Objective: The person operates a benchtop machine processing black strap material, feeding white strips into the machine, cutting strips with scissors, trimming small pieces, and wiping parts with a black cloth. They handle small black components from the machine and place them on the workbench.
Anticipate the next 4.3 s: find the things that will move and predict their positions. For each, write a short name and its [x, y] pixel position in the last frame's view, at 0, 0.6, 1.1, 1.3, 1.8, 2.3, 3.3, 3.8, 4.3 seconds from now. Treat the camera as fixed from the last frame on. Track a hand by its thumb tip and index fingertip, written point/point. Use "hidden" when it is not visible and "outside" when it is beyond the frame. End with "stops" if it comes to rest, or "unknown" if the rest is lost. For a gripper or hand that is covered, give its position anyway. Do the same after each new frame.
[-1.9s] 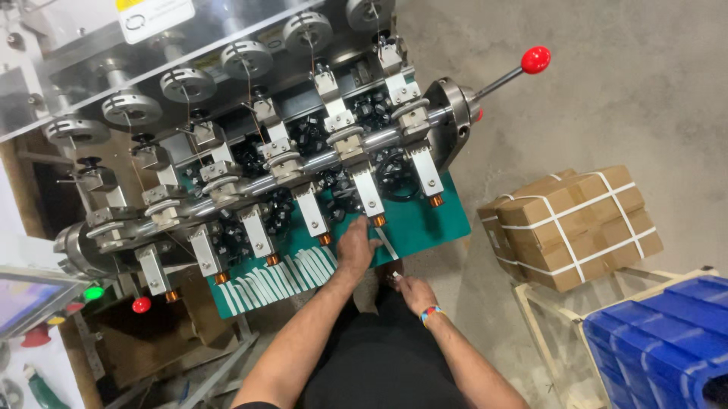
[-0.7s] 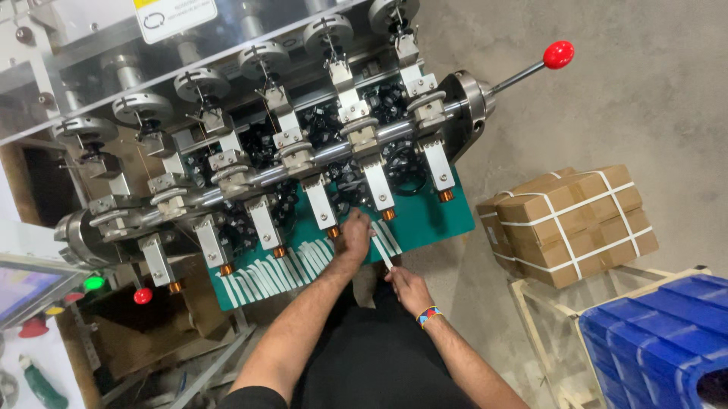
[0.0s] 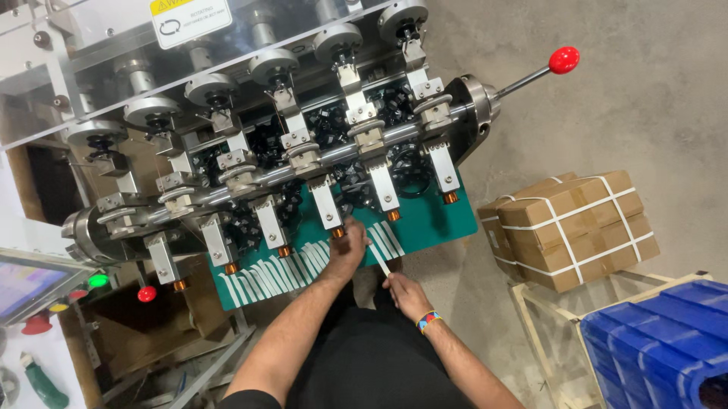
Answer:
roll of masking tape: [391, 281] [385, 288] [372, 294] [380, 299] [374, 281] [362, 292] [361, 281] [358, 278] [236, 215]
white tape strip: [379, 258] [371, 245] [371, 245] [371, 245] [371, 245] [371, 245] [371, 245] [371, 245] hidden
white tape strip: hidden [374, 269] [365, 247] [365, 247] [365, 247] [365, 247] [365, 247] [365, 247] hidden
white tape strip: hidden hidden hidden hidden hidden hidden [353, 259] [353, 244] hidden
left hand: [370, 228]/[368, 232] [368, 246]/[364, 247] [373, 283]/[363, 270] [368, 256]/[357, 248] [358, 234]/[355, 225] [362, 270]/[357, 264] [343, 236]/[341, 233] [309, 320]/[301, 316] [300, 338]/[298, 337]
right hand: [381, 262]/[376, 277] [374, 272]/[366, 285] [357, 291]/[361, 288] [363, 294]/[364, 296] [369, 264]/[364, 280] [355, 289]/[354, 293] [356, 262]/[357, 280] [361, 292]/[353, 278] [363, 194]/[354, 183]

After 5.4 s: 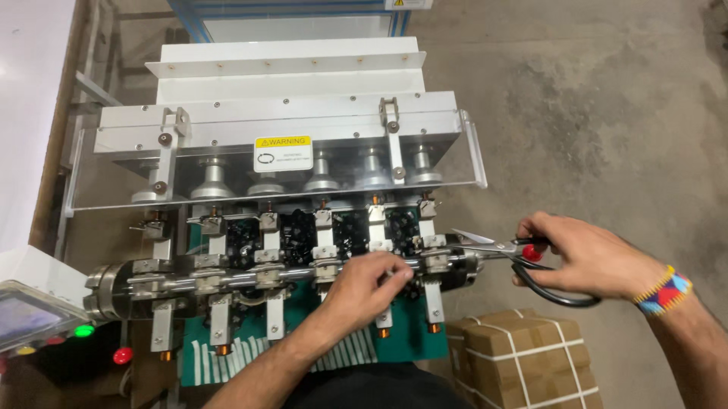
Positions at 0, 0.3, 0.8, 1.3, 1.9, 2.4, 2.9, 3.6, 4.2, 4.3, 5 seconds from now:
black-handled scissors: [526, 261] [467, 242] [499, 262] [485, 264] [434, 272] [431, 286] [363, 267] [371, 284] [330, 284] [360, 297] [259, 262]
left hand: [407, 274]/[405, 275] [416, 222]/[402, 227] [423, 227]/[418, 224] [398, 222]/[387, 225] [365, 221]/[361, 221] [374, 226]/[364, 227] [307, 217]/[301, 219] [299, 223]/[294, 224] [262, 228]/[258, 224] [276, 233]/[272, 232] [221, 234]/[213, 239]
right hand: [518, 278]/[528, 239] [469, 254]/[463, 227] [505, 269]/[499, 246] [489, 280]/[489, 244] [446, 281]/[434, 252] [439, 307]/[431, 264] [372, 278]/[370, 251] [384, 312]/[375, 267] [348, 297]/[341, 267] [377, 309]/[367, 278] [272, 280]/[277, 243]

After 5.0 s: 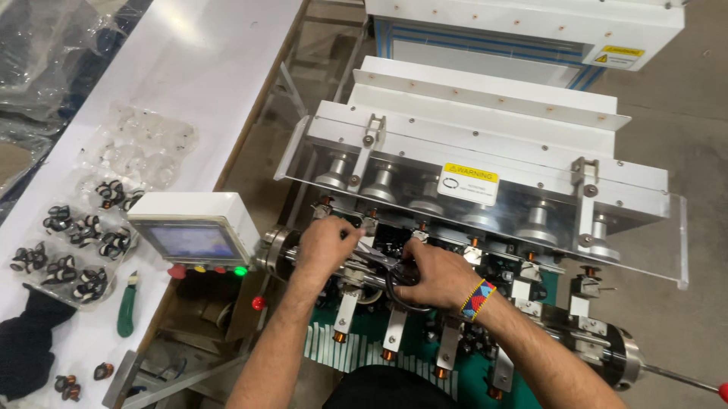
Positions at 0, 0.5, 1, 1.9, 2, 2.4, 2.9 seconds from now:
black-handled scissors: [394, 270] [429, 341] [388, 292] outside outside hidden hidden
left hand: [361, 231]/[351, 233] [368, 241]/[368, 243] [337, 215]/[330, 222] [344, 234]/[342, 232] [344, 231]/[343, 230] [353, 229]/[345, 230] [524, 360]/[527, 357]
right hand: [398, 291]/[409, 258] [432, 358]/[426, 318] [391, 318]/[404, 281] outside outside [514, 312]/[524, 305] outside

